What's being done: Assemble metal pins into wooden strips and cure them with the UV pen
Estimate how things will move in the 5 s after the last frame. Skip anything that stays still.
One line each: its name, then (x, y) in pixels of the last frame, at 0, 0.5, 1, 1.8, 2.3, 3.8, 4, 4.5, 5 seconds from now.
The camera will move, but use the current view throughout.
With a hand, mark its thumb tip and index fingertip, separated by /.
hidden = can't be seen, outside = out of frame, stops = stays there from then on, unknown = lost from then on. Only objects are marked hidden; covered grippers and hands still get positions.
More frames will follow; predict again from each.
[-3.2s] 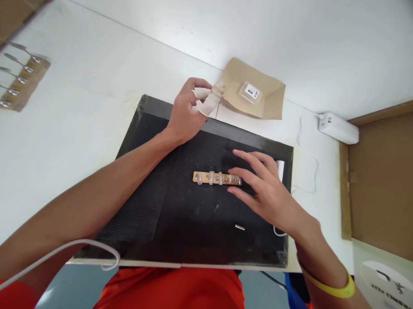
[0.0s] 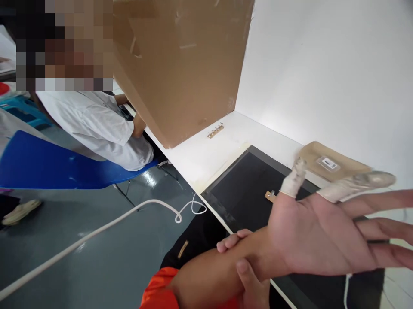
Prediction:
small metal pin: (297, 254) (297, 254) (297, 254) (297, 254) (297, 246) stops
left hand: (304, 168)/outside (347, 165)/outside (362, 263)/outside (271, 200)/(271, 191) (270, 194)/(271, 192) (271, 199)/(274, 189) (272, 200)/(275, 187) (274, 197)/(276, 190) (272, 200)/(278, 188)
right hand: (245, 258)/(243, 234) (256, 225)/(259, 214) unknown

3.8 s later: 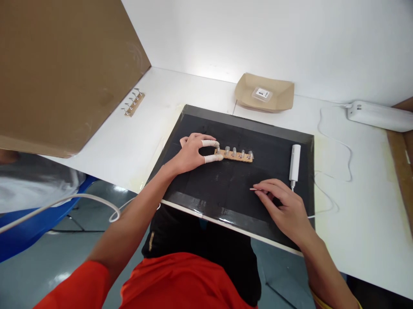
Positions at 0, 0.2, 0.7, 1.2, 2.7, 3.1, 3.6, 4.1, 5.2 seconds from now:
clear plastic nail tip: (218, 148) (218, 148) (218, 148) (218, 148) (218, 148) (219, 149) (217, 147) (209, 152) (204, 159)
left hand: (220, 159)/(220, 147) (221, 159)/(220, 144) (221, 155)/(221, 146) (221, 159)/(222, 144) (221, 159)/(223, 144) (220, 154)/(220, 149) (218, 152)/(219, 147) (211, 157)/(206, 153) (199, 163)/(202, 162)

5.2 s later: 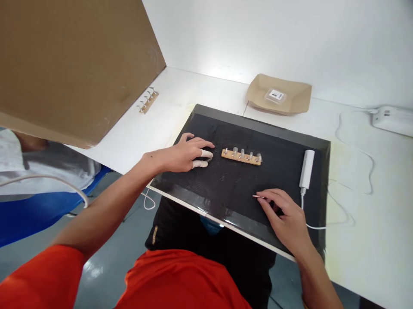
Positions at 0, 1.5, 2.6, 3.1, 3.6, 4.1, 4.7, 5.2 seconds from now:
clear plastic nail tip: (211, 158) (209, 164) (223, 150) (216, 152) stops
left hand: (206, 162)/(209, 161) (210, 167)/(206, 163) (222, 151)/(226, 147) (220, 163)/(222, 146) (215, 163)/(209, 154) (220, 157)/(209, 153) (217, 154)/(214, 154) (212, 153)/(214, 155)

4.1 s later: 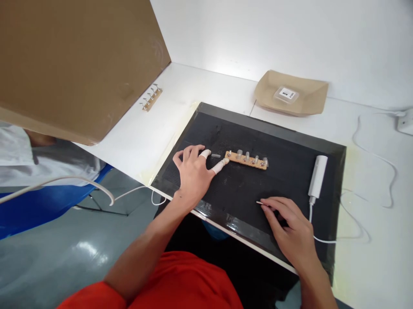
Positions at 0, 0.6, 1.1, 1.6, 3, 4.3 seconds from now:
clear plastic nail tip: (216, 155) (218, 157) (219, 157) (240, 149) (240, 150) (237, 151)
left hand: (223, 159)/(212, 154) (220, 155)/(217, 156) (215, 155)/(217, 156) (231, 149)/(229, 149) (231, 147)/(229, 153) (230, 148)/(231, 154)

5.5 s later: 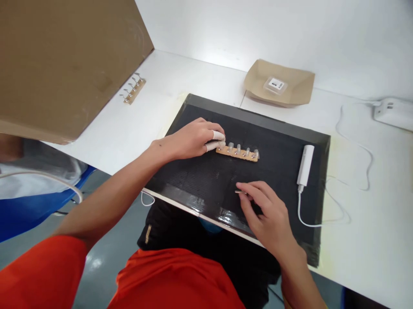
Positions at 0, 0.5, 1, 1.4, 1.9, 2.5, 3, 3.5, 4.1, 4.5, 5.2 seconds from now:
left hand: (218, 144)/(222, 145) (219, 144)/(223, 144) (219, 144)/(223, 145) (219, 138)/(223, 144) (216, 165)/(224, 146) (216, 164)/(222, 147) (219, 163)/(224, 148) (221, 151)/(223, 147) (222, 138)/(223, 133) (225, 142)/(225, 133) (216, 117)/(215, 113)
right hand: (244, 193)/(236, 184) (232, 172)/(222, 150) (230, 172)/(221, 148) (230, 173)/(220, 149) (229, 172)/(221, 147) (228, 173)/(219, 151) (231, 181)/(224, 162) (228, 170)/(220, 148) (228, 168)/(220, 147) (227, 168)/(219, 149) (229, 178)/(224, 165)

